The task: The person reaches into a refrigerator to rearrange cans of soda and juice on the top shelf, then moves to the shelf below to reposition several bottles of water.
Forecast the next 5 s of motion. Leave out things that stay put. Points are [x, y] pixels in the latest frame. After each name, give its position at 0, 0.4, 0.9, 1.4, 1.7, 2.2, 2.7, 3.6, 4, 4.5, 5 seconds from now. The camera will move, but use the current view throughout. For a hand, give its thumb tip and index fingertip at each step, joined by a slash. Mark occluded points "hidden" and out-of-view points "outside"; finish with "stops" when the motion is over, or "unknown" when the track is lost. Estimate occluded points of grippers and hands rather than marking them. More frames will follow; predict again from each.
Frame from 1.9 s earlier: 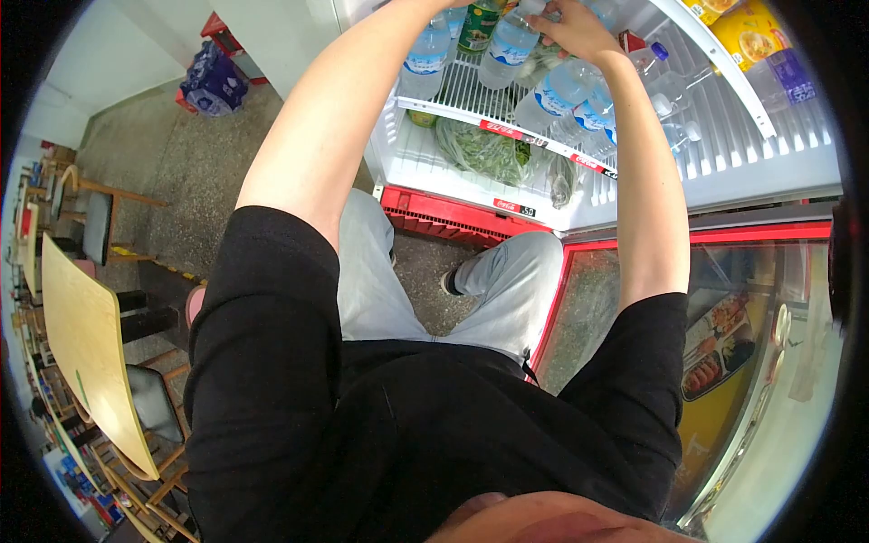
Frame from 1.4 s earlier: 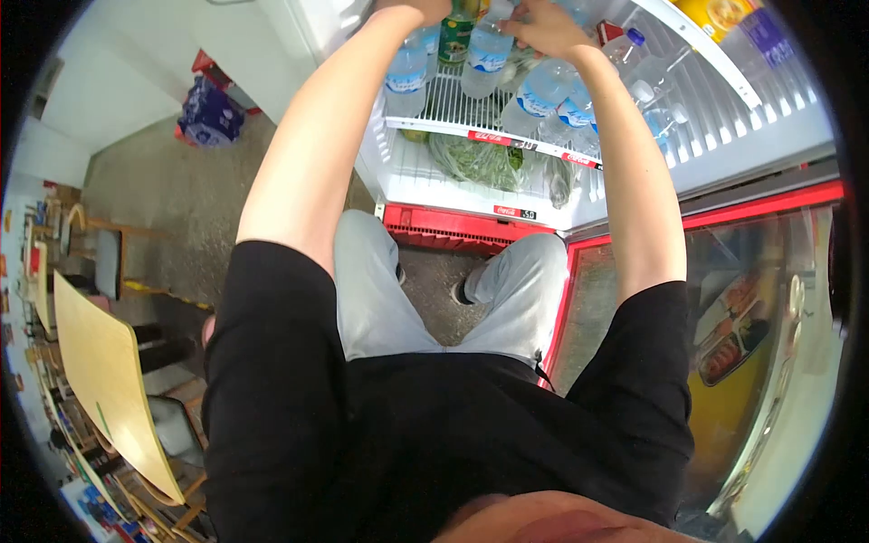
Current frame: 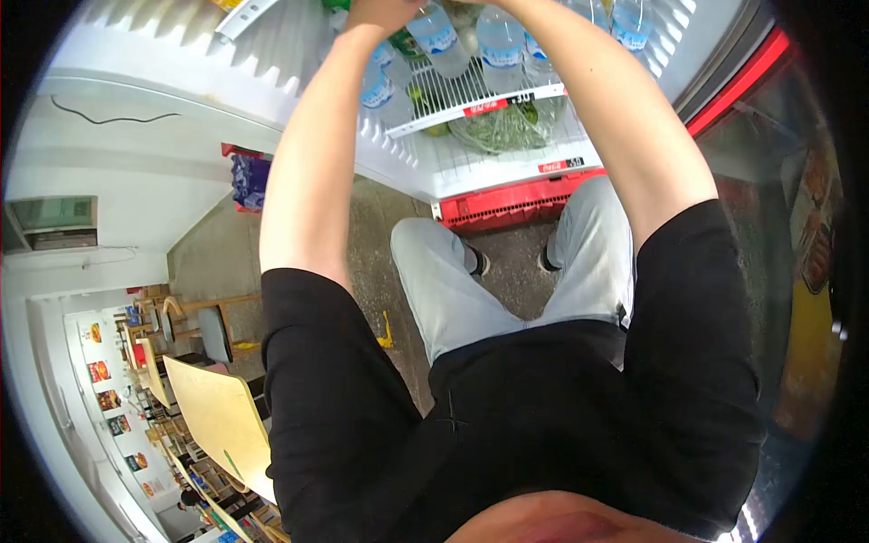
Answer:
water bottle with blue label: [437, 38] [437, 38] [437, 38] [437, 38] [437, 38] [437, 38] [437, 38] [437, 38] [437, 38] [437, 38] [420, 31]

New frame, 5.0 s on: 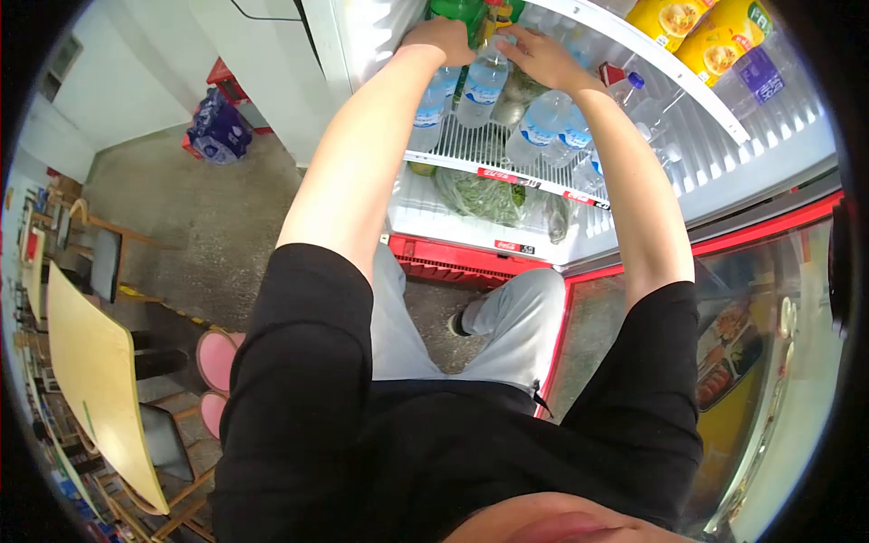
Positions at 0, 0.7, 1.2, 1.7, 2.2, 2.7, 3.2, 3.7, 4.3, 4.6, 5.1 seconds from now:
water bottle with blue label: [483, 83] [488, 90] [484, 90] [494, 91] stops
water bottle with blue label: [448, 81] [448, 81] [452, 87] [460, 94] [469, 104] stops
left hand: [463, 54]/[453, 41] [467, 43]/[450, 37] [462, 45]/[455, 40] [478, 49]/[463, 42] [501, 59]/[474, 55] [505, 60]/[475, 53] [489, 69]/[475, 53] [491, 72]/[480, 52] [505, 73]/[481, 49] stops

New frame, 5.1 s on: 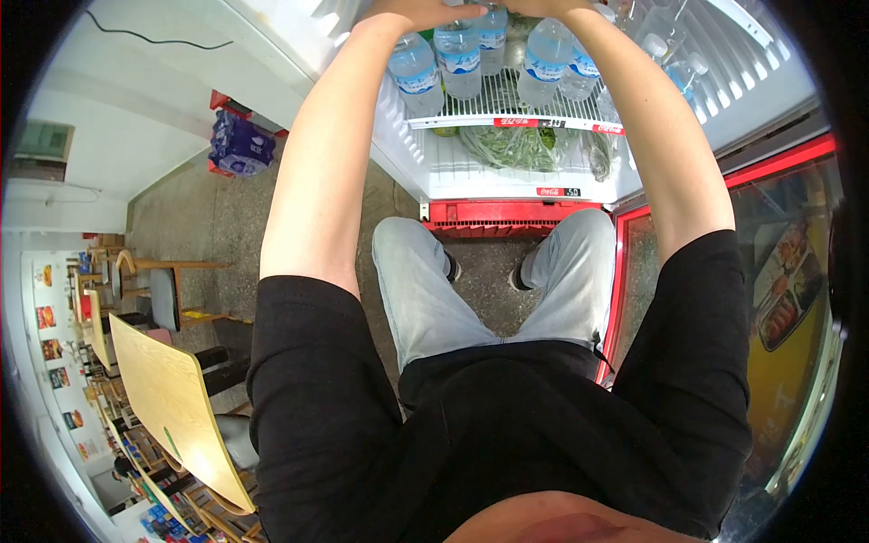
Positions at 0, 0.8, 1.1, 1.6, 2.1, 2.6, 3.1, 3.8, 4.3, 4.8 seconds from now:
left hand: [483, 13]/outside [481, 14]/outside [479, 12]/outside [481, 14]/outside [481, 14]/[438, 3] [477, 17]/[451, 2] [475, 22]/[450, 14] stops

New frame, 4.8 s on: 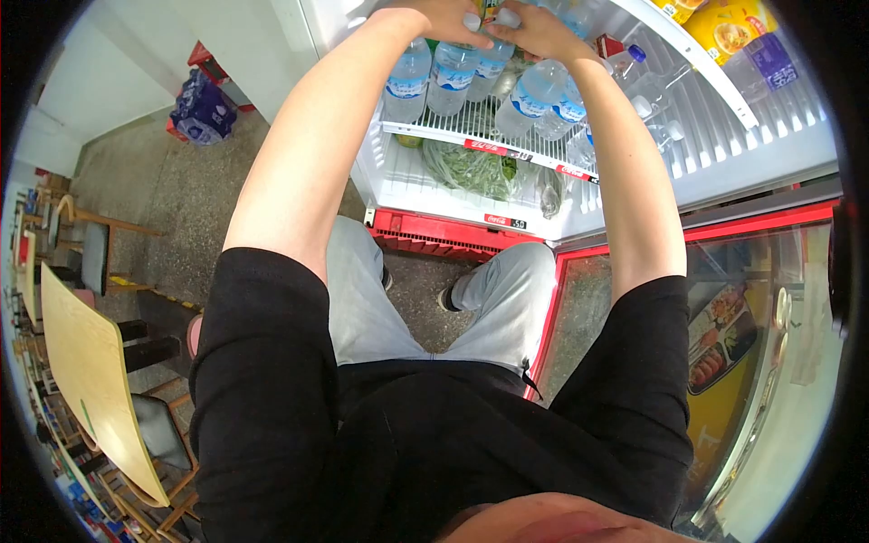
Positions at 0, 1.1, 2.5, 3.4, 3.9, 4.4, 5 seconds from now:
water bottle with blue label: [492, 58] [495, 64] [493, 82] [494, 88] [491, 91] [497, 85] [497, 85]
left hand: [484, 47]/[463, 33] [500, 22]/[461, 28] [477, 39]/[457, 35] [483, 33]/[455, 32] [488, 39]/[463, 32] [482, 35]/[455, 34] [490, 40]/[450, 42]
right hand: [489, 32]/[494, 10] [495, 33]/[499, 21] [492, 39]/[496, 43] [490, 40]/[497, 47] [490, 45]/[496, 49] [483, 16]/[497, 40] [488, 18]/[500, 41]

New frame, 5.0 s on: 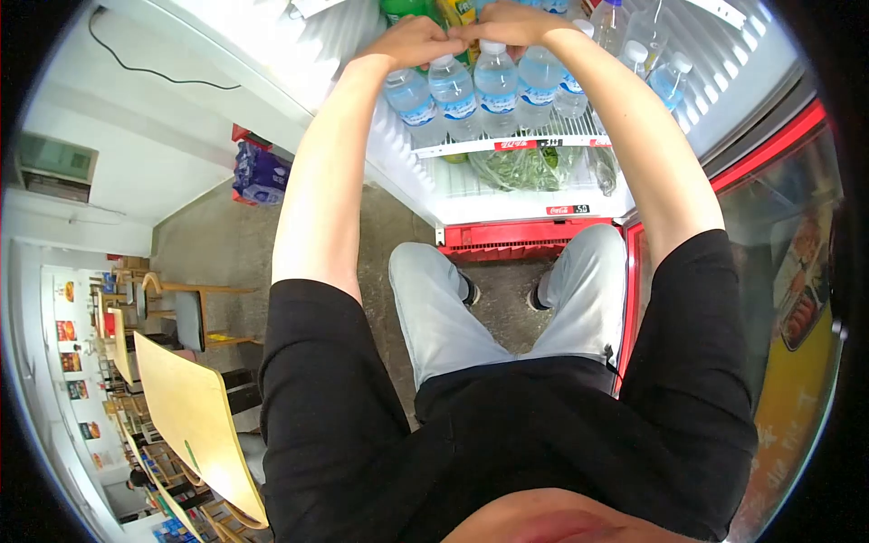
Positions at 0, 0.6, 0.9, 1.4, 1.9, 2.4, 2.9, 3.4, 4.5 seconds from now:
left hand: [465, 47]/[436, 62] [457, 23]/[438, 47] [452, 18]/[435, 49] [451, 11]/[429, 42] [456, 11]/[433, 35] [457, 14]/[430, 46] [457, 16]/[428, 56] [454, 16]/[430, 57] [460, 20]/[430, 56]
right hand: [448, 30]/[479, 42] [448, 17]/[484, 35] [446, 7]/[478, 29] [519, 3]/[540, 12] [521, 46]/[526, 31] [527, 55]/[539, 41] [525, 7]/[546, 14] [546, 33]/[554, 32] [565, 55]/[569, 54]

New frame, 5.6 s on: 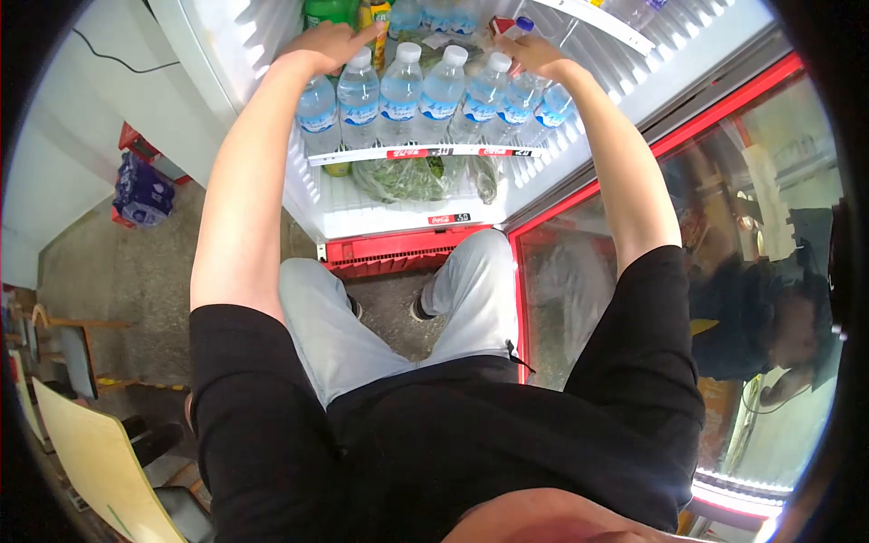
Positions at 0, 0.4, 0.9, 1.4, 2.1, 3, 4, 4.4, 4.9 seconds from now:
right hand: [491, 38]/[506, 53] [499, 70]/[510, 73] [511, 90]/[512, 76] [511, 89]/[515, 78] [512, 111]/[513, 82] [526, 110]/[511, 91] [501, 42]/[514, 63] [466, 26]/[472, 36] [470, 95]/[477, 78]

